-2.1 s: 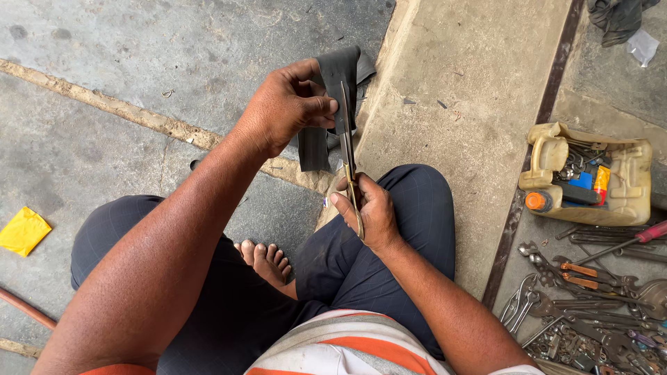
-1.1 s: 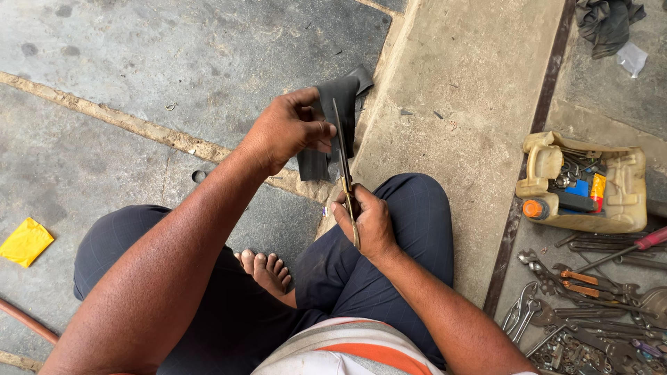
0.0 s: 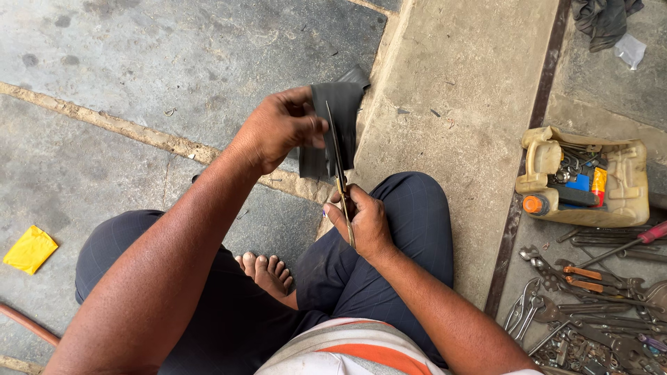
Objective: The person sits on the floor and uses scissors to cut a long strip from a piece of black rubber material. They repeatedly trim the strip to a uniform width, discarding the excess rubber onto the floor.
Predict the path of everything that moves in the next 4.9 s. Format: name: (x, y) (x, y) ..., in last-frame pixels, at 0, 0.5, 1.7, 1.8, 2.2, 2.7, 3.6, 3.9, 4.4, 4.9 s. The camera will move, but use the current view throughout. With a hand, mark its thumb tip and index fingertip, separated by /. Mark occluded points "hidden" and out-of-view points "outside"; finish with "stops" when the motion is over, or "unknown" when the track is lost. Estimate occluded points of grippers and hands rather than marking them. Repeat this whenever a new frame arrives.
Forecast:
long piece of black rubber: (336, 120) (334, 119) (340, 114) (342, 113) (346, 116) (338, 120) (338, 116) (337, 95) (342, 107) (346, 109)
left hand: (321, 124)/(328, 100) (323, 120)/(330, 100) (330, 138)/(323, 96) (330, 137)/(324, 94) (331, 131)/(334, 109) (318, 130)/(330, 110) (318, 118)/(320, 101) (317, 115)/(318, 77) (325, 123)/(324, 84) (324, 128)/(330, 89)

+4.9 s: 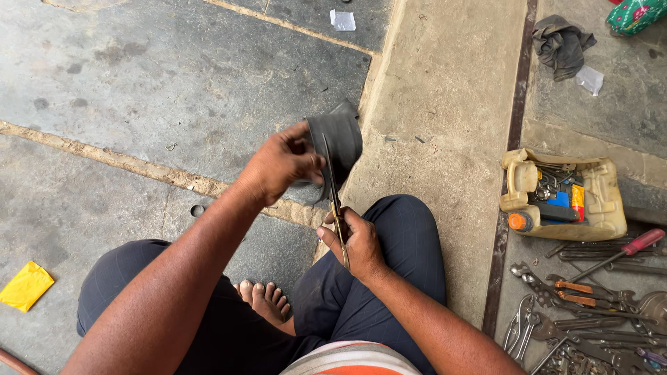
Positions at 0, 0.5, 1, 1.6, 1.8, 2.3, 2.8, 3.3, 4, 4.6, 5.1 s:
metal scissors with brass handles: (335, 204) (334, 205) (335, 203) (336, 203) (336, 205) (329, 210) (328, 210) (329, 205) (322, 202) (323, 186) (321, 185)
long piece of black rubber: (337, 144) (331, 140) (339, 145) (342, 145) (338, 141) (336, 153) (328, 140) (333, 152) (325, 152) (323, 133) (321, 133)
left hand: (318, 161)/(321, 127) (315, 150)/(322, 127) (321, 162)/(323, 130) (321, 164)/(322, 127) (318, 150)/(323, 131) (318, 165)/(328, 135) (314, 155)/(320, 128) (315, 155)/(323, 136) (304, 145)/(308, 133) (302, 129)/(306, 113) (303, 133)/(304, 112)
right hand: (318, 231)/(329, 223) (321, 229)/(329, 227) (321, 227)/(329, 225) (321, 227)/(331, 224) (324, 229)/(332, 227) (320, 234)/(331, 231) (318, 238)/(329, 230) (316, 234)/(329, 226) (312, 228)/(326, 221) (309, 212)/(319, 206) (307, 210)/(316, 207)

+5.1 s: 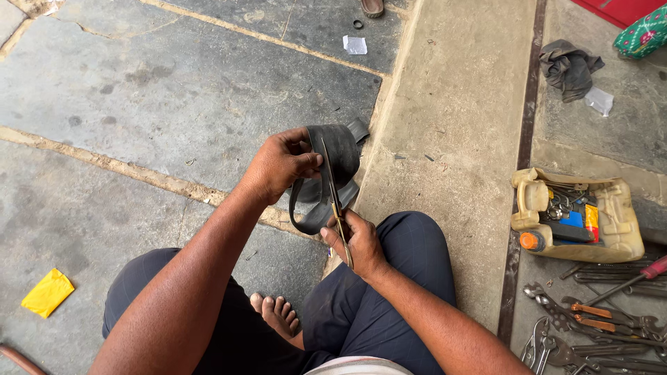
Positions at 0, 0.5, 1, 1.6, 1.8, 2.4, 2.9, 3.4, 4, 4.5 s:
metal scissors with brass handles: (336, 206) (335, 208) (337, 207) (338, 225) (333, 222) (333, 221) (334, 217) (329, 211) stops
long piece of black rubber: (336, 156) (333, 156) (340, 158) (340, 169) (335, 173) (336, 173) (326, 144) (333, 158) (330, 154) (337, 159)
left hand: (319, 156)/(320, 137) (316, 156)/(320, 140) (321, 160)/(325, 139) (322, 175)/(329, 157) (315, 165)/(320, 152) (318, 170)/(321, 155) (309, 152)/(298, 121) (312, 156)/(315, 133) (312, 151)/(314, 134) (319, 161)/(323, 137)
right hand: (321, 231)/(330, 227) (323, 231)/(331, 229) (327, 229)/(335, 229) (328, 242)/(341, 239) (327, 244)/(342, 244) (327, 246)/(340, 243) (322, 234)/(336, 229) (316, 232)/(326, 228) stops

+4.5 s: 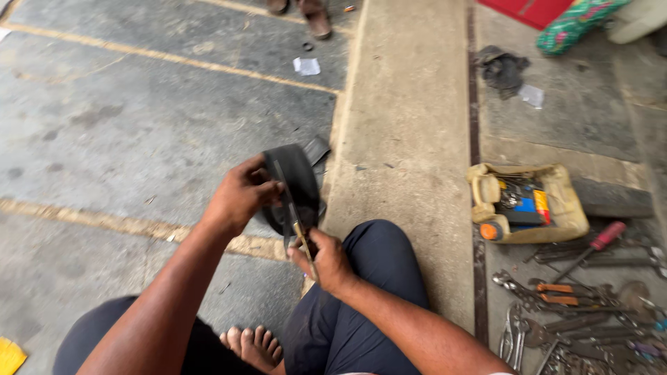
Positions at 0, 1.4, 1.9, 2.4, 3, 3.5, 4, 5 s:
metal scissors with brass handles: (298, 227) (433, 188) (423, 177) (425, 189) (417, 194) (410, 198) (408, 201) (414, 205)
long piece of black rubber: (295, 180) (458, 145) (434, 128) (436, 154) (429, 156) (428, 154) (424, 152) (432, 163)
left hand: (278, 185)/(280, 161) (443, 137)/(451, 129) (418, 128)/(428, 114) (427, 144)/(433, 138) (419, 147)/(421, 143) (419, 147)/(423, 141) (415, 145)/(419, 140) (423, 161)/(430, 155)
right hand: (289, 249)/(298, 245) (417, 204)/(423, 208) (411, 193)/(422, 196) (409, 202)/(417, 208) (399, 207)/(404, 211) (395, 212)/(401, 216) (395, 215)/(401, 219) (402, 217)/(411, 220)

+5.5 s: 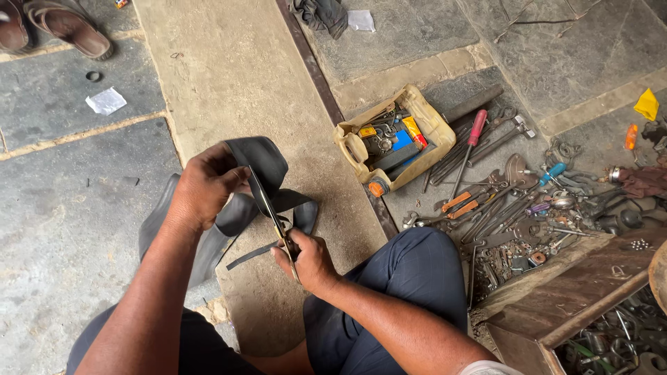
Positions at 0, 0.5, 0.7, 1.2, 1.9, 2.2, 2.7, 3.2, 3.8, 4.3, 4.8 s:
left hand: (246, 170)/(248, 157) (250, 180)/(251, 159) (246, 178)/(249, 162) (248, 172)/(251, 163) (254, 182)/(258, 167) (251, 181)/(253, 165) (255, 183)/(257, 167) (242, 173)/(248, 163) (245, 175)/(248, 163) (253, 182)/(254, 160) (255, 181)/(258, 167)

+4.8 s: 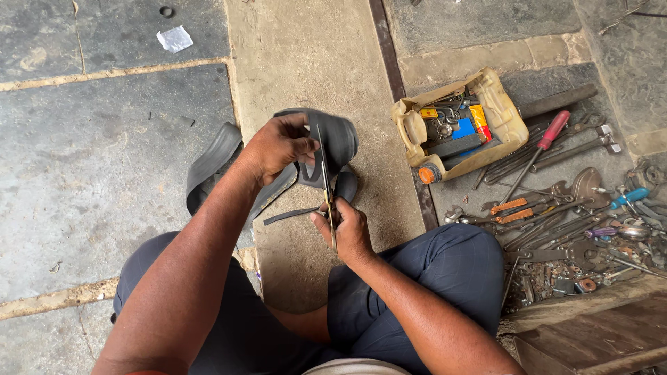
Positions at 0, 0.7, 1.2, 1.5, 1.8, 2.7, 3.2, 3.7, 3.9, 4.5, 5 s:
long piece of black rubber: (333, 141) (334, 143) (323, 136) (330, 142) (327, 140) (326, 140) (328, 141) (332, 141) (328, 139) (328, 137) (330, 99)
left hand: (317, 143)/(322, 129) (317, 144)/(325, 129) (305, 133)/(312, 121) (315, 145)/(319, 128) (305, 133)/(311, 122) (305, 133)/(310, 122) (310, 138)/(315, 125) (316, 145)/(321, 129) (310, 136)/(315, 124) (311, 142)/(316, 119) (324, 119)/(323, 93)
right hand: (313, 216)/(324, 214) (313, 216)/(324, 214) (313, 216)/(323, 215) (314, 215)/(324, 212) (315, 215)/(324, 215) (313, 215)/(322, 214) (314, 215)/(323, 214) (314, 214)/(324, 212) (316, 213)/(324, 214) (313, 214)/(323, 213) (324, 204)/(332, 203)

